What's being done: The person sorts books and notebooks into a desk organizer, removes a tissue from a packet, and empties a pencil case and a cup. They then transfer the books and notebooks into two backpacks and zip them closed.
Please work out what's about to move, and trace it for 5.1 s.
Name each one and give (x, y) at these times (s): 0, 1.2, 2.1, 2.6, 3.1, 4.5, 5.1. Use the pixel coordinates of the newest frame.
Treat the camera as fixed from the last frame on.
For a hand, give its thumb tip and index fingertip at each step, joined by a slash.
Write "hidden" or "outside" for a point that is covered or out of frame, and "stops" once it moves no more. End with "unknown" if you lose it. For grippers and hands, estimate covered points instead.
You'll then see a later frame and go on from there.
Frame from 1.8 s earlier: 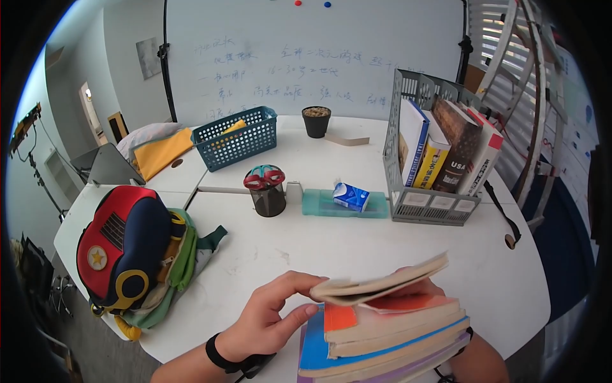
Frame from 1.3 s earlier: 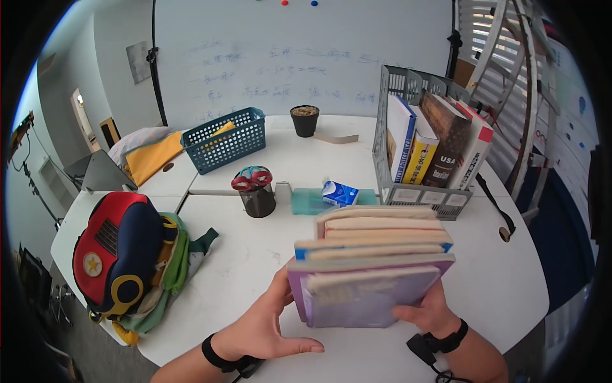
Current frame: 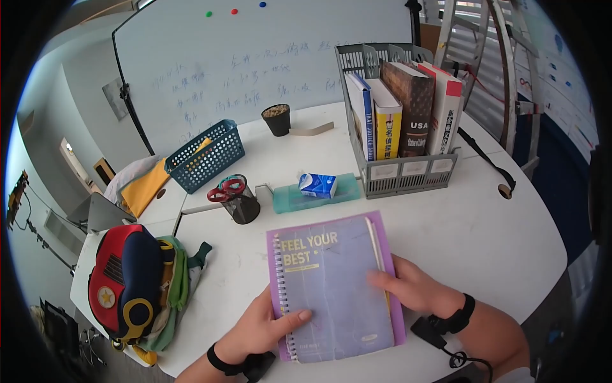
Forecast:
lavender spiral notebook: (331, 290) (330, 302) (195, 227) (307, 248) (343, 245) (345, 254) (345, 243)
purple cartoon-cover book: (382, 259) (334, 261) (363, 301) (364, 317) (359, 313) (299, 259) (317, 232)
blue cartoon-cover book: hidden (336, 246) (359, 272) (354, 292) (353, 289) (351, 301) (346, 285)
orange paperback book: hidden (342, 225) (367, 243) (361, 263) (357, 262) (354, 271) (354, 259)
coverless book with green scribble: hidden (340, 209) (361, 231) (355, 252) (351, 253) (349, 262) (350, 250)
coverless book with highlighted text: hidden hidden hidden (371, 302) (365, 298) (366, 310) (359, 308)
left hand: (309, 312)/(304, 281) (301, 322)/(269, 274) (179, 257)/(161, 236) (288, 303)/(291, 268) (265, 296)/(269, 293) (252, 286)/(256, 264) (300, 335)/(262, 324)
right hand: (367, 279)/(364, 263) (368, 319)/(362, 250) (391, 310)/(376, 268) (379, 323)/(361, 272) (378, 320)/(366, 278) (383, 310)/(371, 254) (376, 315)/(367, 263)

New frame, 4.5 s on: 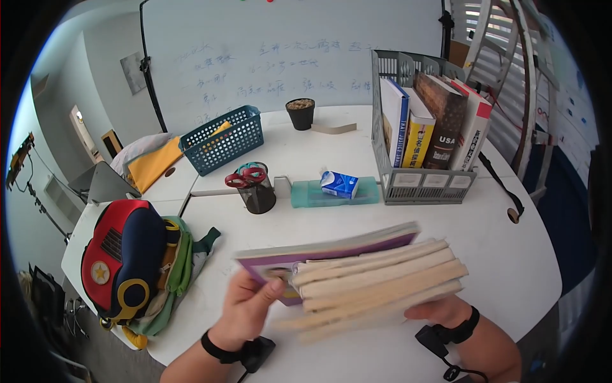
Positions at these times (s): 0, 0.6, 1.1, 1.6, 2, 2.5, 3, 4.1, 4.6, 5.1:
lavender spiral notebook: (368, 257) (369, 246) (369, 240) (369, 241) (372, 243) (373, 258) (374, 264) (382, 265) (382, 268) (381, 274)
purple cartoon-cover book: (325, 257) (342, 232) (346, 226) (345, 226) (348, 230) (343, 244) (348, 247) stops
blue cartoon-cover book: (368, 304) (365, 288) (361, 286) (353, 294) (234, 269) (163, 222) (228, 231) (319, 216) (318, 213) (322, 211)
orange paperback book: (375, 274) (376, 262) (377, 256) (378, 260) (383, 260) (378, 278) (378, 288) (389, 289) (390, 293) (391, 301)
coverless book with green scribble: (371, 265) (373, 253) (371, 247) (373, 249) (376, 249) (378, 267) (381, 275) (387, 276) (375, 281) (375, 291)
coverless book with highlighted text: (382, 314) (375, 312) (374, 307) (380, 311) (382, 306) (395, 308) (408, 309) (412, 315) (413, 322) (416, 323)
left hand: (272, 280)/(278, 257) (320, 335)/(281, 322) (312, 330)/(295, 309) (296, 327)/(291, 311) (208, 277)/(196, 247) (150, 247)/(139, 229) (205, 270)/(198, 240) (315, 334)/(296, 308) (314, 325)/(299, 308) (302, 323)/(311, 304)
right hand: (399, 315)/(393, 259) (391, 320)/(388, 268) (394, 319)/(390, 265) (387, 322)/(381, 273) (387, 317)/(387, 264) (394, 314)/(388, 255) (400, 297)/(385, 253) (391, 319)/(385, 268) (392, 317)/(384, 265) (407, 329)/(397, 280)

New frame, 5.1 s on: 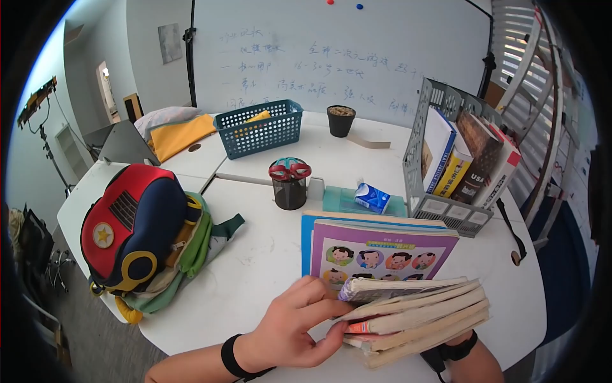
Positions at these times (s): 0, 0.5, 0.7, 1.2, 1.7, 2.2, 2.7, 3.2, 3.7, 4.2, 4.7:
lavender spiral notebook: (402, 288) (397, 287) (387, 302) (359, 337) (382, 306) (392, 290) (403, 292) (442, 280) (386, 276) (372, 315) (402, 297)
purple cartoon-cover book: (381, 257) (404, 260) (392, 265) (377, 247) (381, 247) (378, 244) (380, 237) (382, 243) (434, 238) (388, 228) (385, 244)
blue cartoon-cover book: (359, 220) (402, 231) (387, 235) (318, 228) (355, 222) (355, 219) (358, 216) (360, 217) (415, 219) (370, 209) (370, 216)
orange paperback book: (406, 315) (406, 307) (401, 320) (416, 332) (401, 312) (406, 315) (403, 323) (356, 304) (292, 239) (355, 296) (391, 289)
coverless book with green scribble: (402, 303) (284, 240) (263, 220) (378, 303) (395, 277) (392, 264) (392, 259) (394, 264) (405, 247) (398, 256) (386, 265)
coverless book with highlighted text: (426, 338) (425, 330) (428, 335) (428, 350) (420, 334) (414, 353) (416, 351) (412, 322) (410, 307) (426, 311) (405, 324)
left hand: (337, 324)/(352, 307) (260, 254)/(252, 227) (232, 235)/(217, 207) (335, 320)/(342, 297) (338, 305)/(340, 277) (362, 348)/(354, 324) (346, 351)/(361, 330) (320, 312)/(329, 294) (280, 261)/(279, 239) (326, 322)/(334, 301) (342, 319)/(346, 302)
right hand: (415, 342)/(416, 296) (409, 335)/(409, 295) (414, 322)/(409, 300) (439, 291)/(420, 284) (413, 340)/(414, 280) (413, 338)/(413, 284) (410, 340)/(411, 291) (406, 341)/(406, 299) (417, 316)/(419, 281) (416, 326)/(415, 286) (411, 335)/(413, 287)

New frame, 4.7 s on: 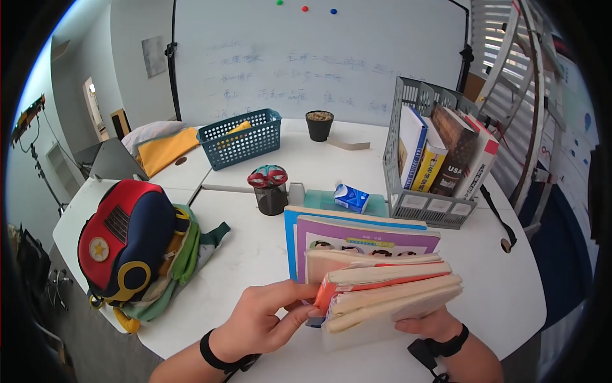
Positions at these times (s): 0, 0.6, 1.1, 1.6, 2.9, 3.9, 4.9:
red and navy car-shaped backpack: (126, 241) (126, 241) (126, 241) (126, 241) (126, 241) (124, 237) (212, 290)
lavender spiral notebook: (382, 291) (332, 313) hidden hidden hidden hidden hidden
purple cartoon-cover book: (365, 241) (351, 247) (365, 256) (369, 255) (368, 303) stops
blue cartoon-cover book: (344, 215) (361, 226) (370, 243) (370, 247) hidden hidden hidden
orange paperback book: (368, 283) (388, 271) (389, 267) (382, 277) hidden hidden (375, 283)
coverless book with green scribble: (363, 261) (360, 261) (367, 263) (368, 262) hidden hidden (400, 317)
coverless book with highlighted text: (387, 318) (391, 308) (389, 308) (375, 314) (398, 299) (403, 304) (422, 310)
left hand: (319, 313)/(322, 297) (322, 322)/(309, 253) (336, 353)/(311, 255) (342, 335)/(322, 271) (221, 350)/(208, 353) (117, 279)/(106, 271) (417, 373)/(408, 302)
right hand: (394, 328)/(393, 281) (395, 325)/(399, 266) (388, 326)/(399, 265) (383, 336)/(381, 285) (423, 299)/(416, 279) (427, 303)/(423, 268) (436, 318)/(433, 302)

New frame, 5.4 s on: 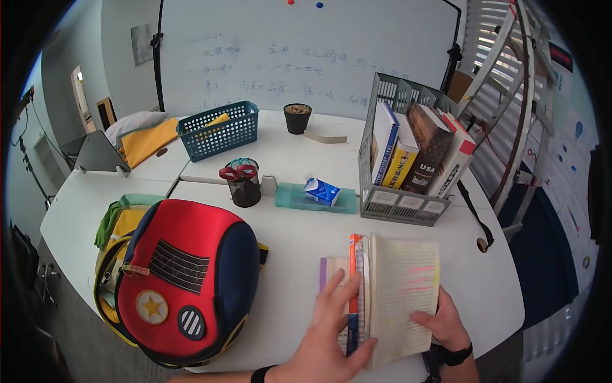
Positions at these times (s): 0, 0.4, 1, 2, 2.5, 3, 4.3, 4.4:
red and navy car-shaped backpack: (185, 280) (185, 280) (182, 278) (216, 290) (222, 285) (228, 252) (245, 282) (244, 282)
lavender spiral notebook: (366, 292) (372, 300) (383, 314) (385, 292) hidden hidden hidden hidden
orange paperback book: (355, 287) (409, 309) (392, 297) (384, 267) (292, 320) hidden hidden hidden
coverless book with highlighted text: (402, 299) (425, 343) (443, 316) (422, 280) (368, 320) (259, 368) hidden hidden
left hand: (374, 342)/(358, 276) (377, 359)/(372, 303) (204, 378)/(203, 344) (207, 347)/(214, 334) (160, 239)/(162, 214) (236, 320)/(254, 303) (177, 304)/(175, 292) (173, 307)/(172, 298)
right hand: (411, 313)/(413, 284) (411, 328)/(420, 284) (424, 311)/(415, 288) (433, 304)/(425, 274) (426, 332)/(397, 281) (270, 324)/(262, 293) (284, 326)/(273, 308) (288, 325)/(278, 311)

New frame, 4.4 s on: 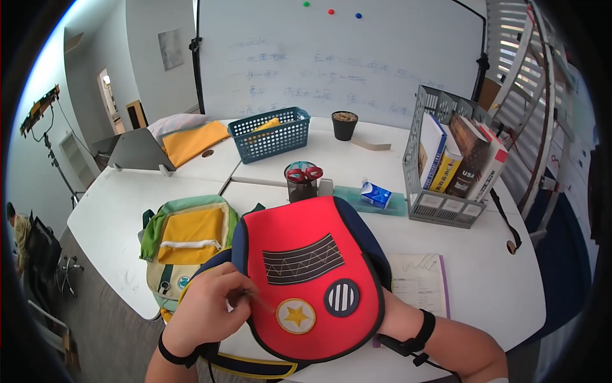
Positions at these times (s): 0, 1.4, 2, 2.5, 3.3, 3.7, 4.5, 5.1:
red and navy car-shaped backpack: (308, 278) (313, 270) (318, 270) (308, 281) (301, 279) (245, 272) (232, 269) (220, 266)
green and yellow backpack: (188, 245) (188, 245) (188, 245) (188, 245) (186, 248) (73, 237) (218, 255) (332, 291)
coverless book with green scribble: (418, 282) (418, 282) (418, 282) (418, 282) (418, 282) (418, 282) (418, 282) (415, 299)
left hand: (246, 302)/(247, 292) (254, 327)/(270, 317) (306, 346)/(319, 325) (309, 376)/(318, 367) (156, 260)/(145, 242) (44, 223)/(31, 208) (109, 272)/(89, 240) (310, 372)/(323, 347)
right hand: (354, 315)/(346, 302) (287, 340)/(304, 341) (376, 344)/(383, 345) (386, 264)/(390, 265) (343, 289)/(347, 254) (290, 274)/(307, 250) (357, 293)/(331, 254) (437, 296)/(457, 270)

